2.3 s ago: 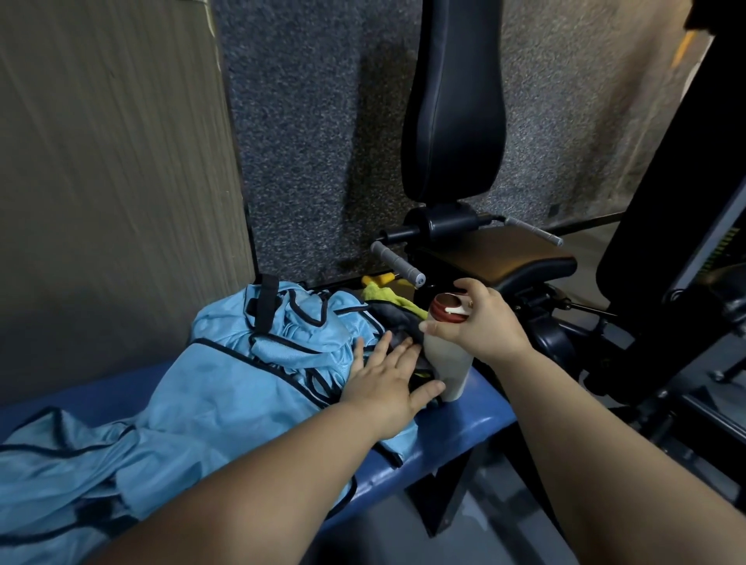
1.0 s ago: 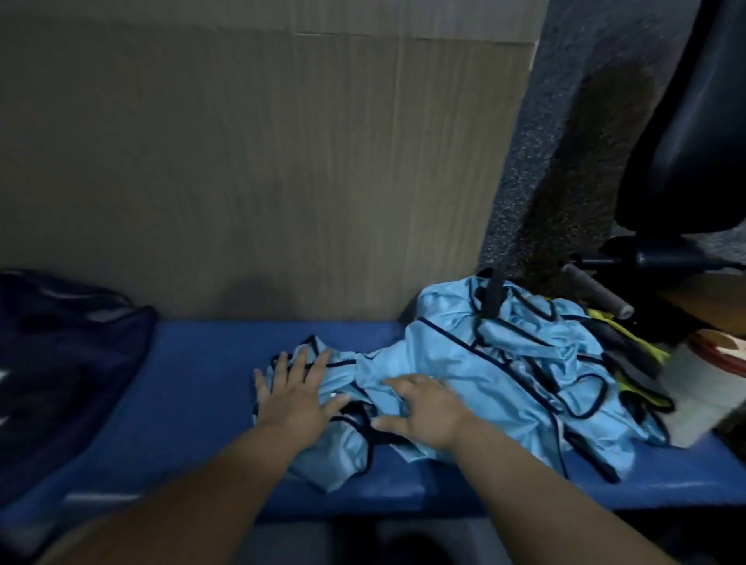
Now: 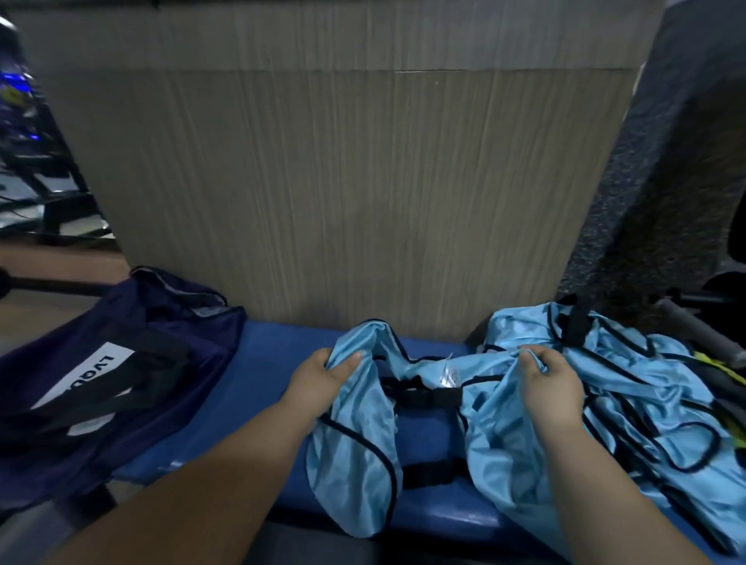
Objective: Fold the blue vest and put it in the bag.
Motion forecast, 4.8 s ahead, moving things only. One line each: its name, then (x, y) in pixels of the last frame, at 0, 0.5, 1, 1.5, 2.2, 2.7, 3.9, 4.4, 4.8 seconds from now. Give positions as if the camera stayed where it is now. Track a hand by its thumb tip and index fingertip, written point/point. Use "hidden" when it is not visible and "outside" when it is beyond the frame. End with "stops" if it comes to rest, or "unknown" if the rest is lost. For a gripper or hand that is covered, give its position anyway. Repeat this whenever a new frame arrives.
light blue vest with black trim: (402, 408) (408, 423) (406, 421) (404, 443) (402, 434) (411, 419) (433, 374) (422, 294) (384, 244)
left hand: (362, 349)/(352, 359) (402, 325)/(408, 330) (388, 321)/(402, 319) (399, 410)/(376, 415) (405, 379)/(397, 385) (380, 350)/(376, 338) (396, 238)/(417, 241) (397, 102)/(410, 71) outside
right hand: (527, 350)/(522, 348) (476, 375)/(474, 365) (455, 388)/(467, 374) (429, 408)/(436, 377) (437, 403)/(439, 401) (481, 374)/(464, 374) (486, 277)/(461, 273) (494, 129)/(479, 110) (411, 154)/(424, 89)

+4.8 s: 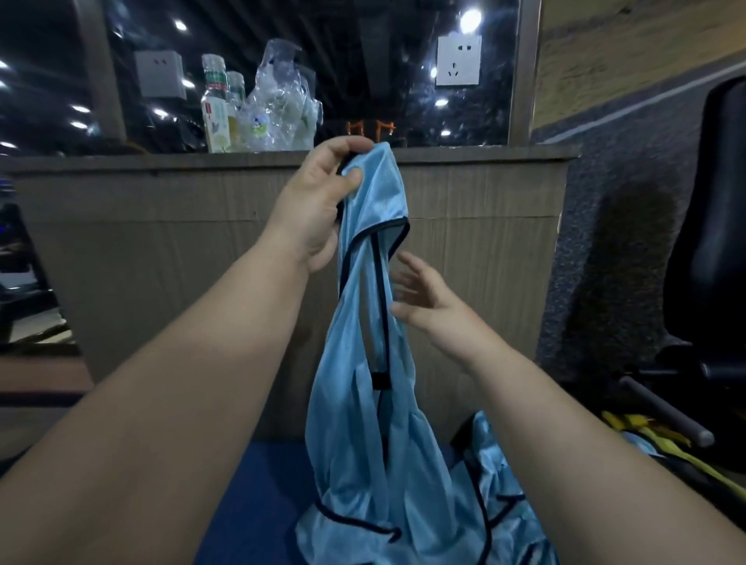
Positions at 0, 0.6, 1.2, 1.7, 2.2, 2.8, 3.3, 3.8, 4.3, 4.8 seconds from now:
light blue vest with black trim: (373, 408) (414, 483) (428, 529) (397, 537) (425, 475) (401, 537) (410, 531) (398, 539) (394, 542) (383, 538)
left hand: (359, 176)/(369, 149) (406, 347)/(402, 328) (404, 532)/(354, 480) (350, 543)/(327, 516) (306, 418)/(306, 400) (333, 474)/(293, 449) (422, 542)/(421, 522) (364, 525)/(368, 471) (381, 540)/(375, 502) (376, 548)/(374, 516)
right hand: (388, 307)/(394, 253) (479, 289)/(474, 309) (512, 480)/(496, 431) (444, 527)/(449, 529) (523, 414)/(515, 423) (452, 528)/(445, 513) (498, 556)/(511, 504) (516, 532)/(516, 523) (434, 520)/(441, 539) (383, 534)/(406, 554)

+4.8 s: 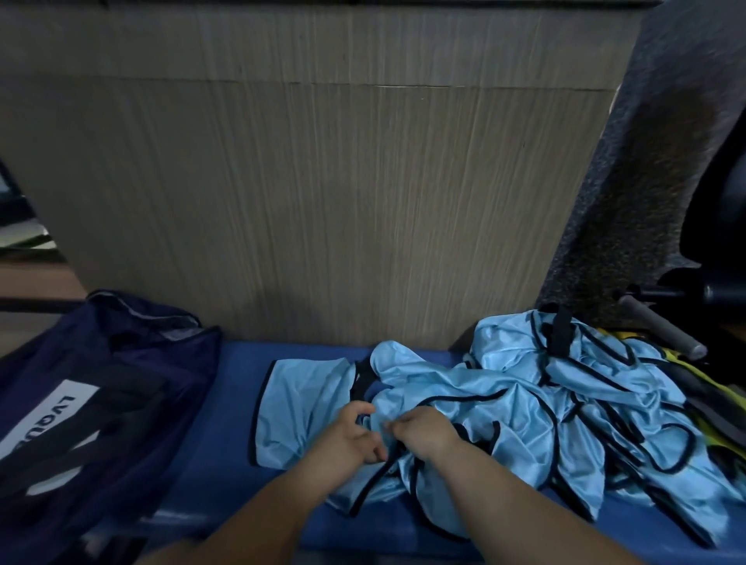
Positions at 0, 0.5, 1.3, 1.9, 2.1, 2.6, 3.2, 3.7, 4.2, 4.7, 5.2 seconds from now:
light blue vest with black trim: (385, 425) (390, 427) (416, 436) (420, 436) (413, 436) (418, 439) (435, 440) (419, 440) (411, 426) (400, 417) (382, 315)
left hand: (378, 432)/(377, 406) (374, 414)/(365, 415) (424, 350)/(415, 329) (437, 370)/(438, 341) (404, 351)/(418, 333) (409, 358)/(420, 347) (476, 405)/(463, 397) (465, 370)/(459, 375) (377, 297)/(410, 275) (351, 225)/(360, 218) outside
right hand: (384, 422)/(407, 439) (393, 411)/(401, 398) (445, 373)/(445, 364) (454, 375)/(458, 356) (488, 405)/(496, 407) (497, 456)/(505, 450) (475, 362)/(476, 382) (454, 389)/(468, 393) (523, 296)/(518, 304) (528, 191)/(533, 215) outside

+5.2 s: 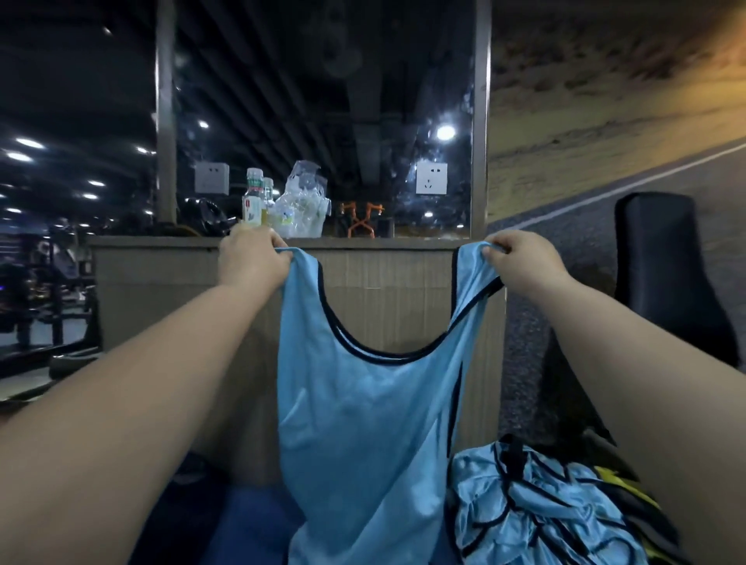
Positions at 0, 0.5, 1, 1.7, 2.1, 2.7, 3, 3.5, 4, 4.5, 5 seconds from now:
light blue vest with black trim: (367, 431) (366, 425) (370, 443) (375, 444) (393, 450) (400, 477) (393, 459) (358, 420) (380, 448) (384, 404) (398, 445)
left hand: (286, 248)/(285, 254) (235, 224)/(242, 219) (418, 263)/(400, 266) (397, 305)/(392, 291) (388, 331)/(404, 311) (397, 325)/(401, 330) (313, 307)/(344, 279) (273, 222)/(264, 223) (306, 261)/(313, 260) (305, 225)/(314, 195) (308, 268)/(311, 257)
right hand: (485, 242)/(479, 246) (502, 205)/(503, 224) (401, 258)/(423, 274) (400, 317)/(405, 310) (403, 298)/(408, 312) (421, 280)/(419, 299) (456, 282)/(461, 288) (500, 279)/(484, 257) (504, 290)/(493, 279) (522, 250)/(521, 230) (506, 266)/(494, 261)

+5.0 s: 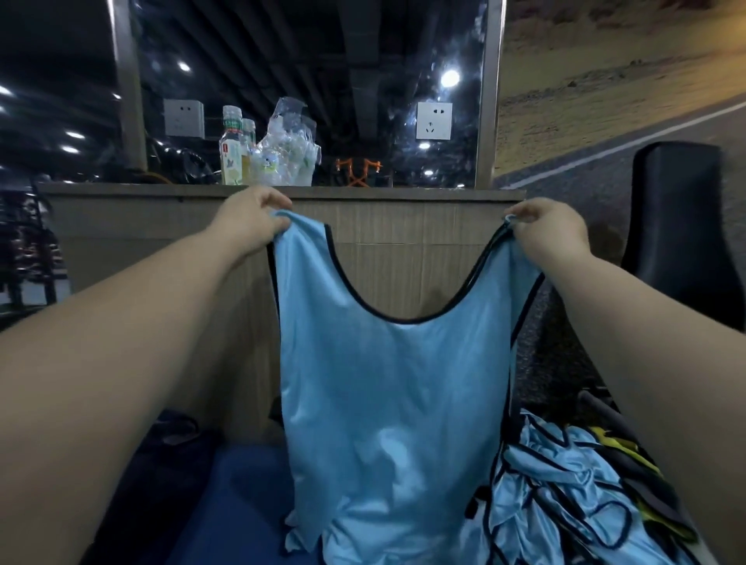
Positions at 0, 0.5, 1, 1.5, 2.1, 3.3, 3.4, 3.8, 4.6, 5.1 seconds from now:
light blue vest with black trim: (390, 414) (388, 437) (391, 471) (389, 465) (382, 456) (378, 423) (379, 422) (381, 433) (421, 390) (419, 398)
left hand: (289, 217)/(292, 204) (291, 270)/(290, 266) (310, 291)/(305, 299) (291, 305)/(303, 288) (251, 317)/(250, 314) (236, 149)/(265, 131) (228, 163)/(267, 153) (260, 179)/(284, 178) (411, 146)/(439, 160) (398, 231)/(418, 195)
right hand: (518, 217)/(504, 211) (470, 265)/(473, 265) (459, 315)/(456, 298) (472, 305)/(475, 300) (477, 280)/(500, 276) (561, 114)/(548, 107) (549, 125)/(542, 120) (505, 128)/(531, 135) (394, 150)/(432, 134) (402, 158)/(452, 170)

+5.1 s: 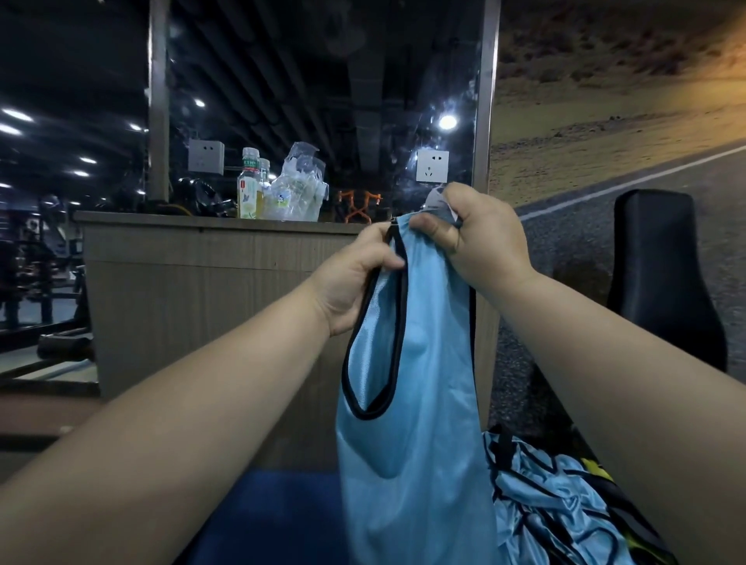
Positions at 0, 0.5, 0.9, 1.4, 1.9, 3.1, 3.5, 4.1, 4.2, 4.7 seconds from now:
light blue vest with black trim: (417, 414) (431, 413) (440, 420) (402, 419) (400, 434) (421, 436) (402, 436) (405, 439) (408, 442) (400, 417)
left hand: (402, 269)/(418, 238) (429, 339)/(421, 308) (425, 379)/(418, 335) (361, 347)/(378, 324) (377, 384)/(388, 365) (449, 382)/(400, 306) (368, 384)/(399, 337) (399, 385)/(389, 400) (423, 382)/(393, 402) (389, 409)/(377, 410)
right hand: (406, 211)/(447, 220) (428, 208)/(458, 222) (419, 221)/(462, 233) (462, 229)/(474, 233) (480, 234)/(487, 240) (438, 227)/(437, 233) (446, 234)/(447, 230) (425, 243)/(421, 234) (417, 248)/(415, 233) (464, 247)/(452, 218)

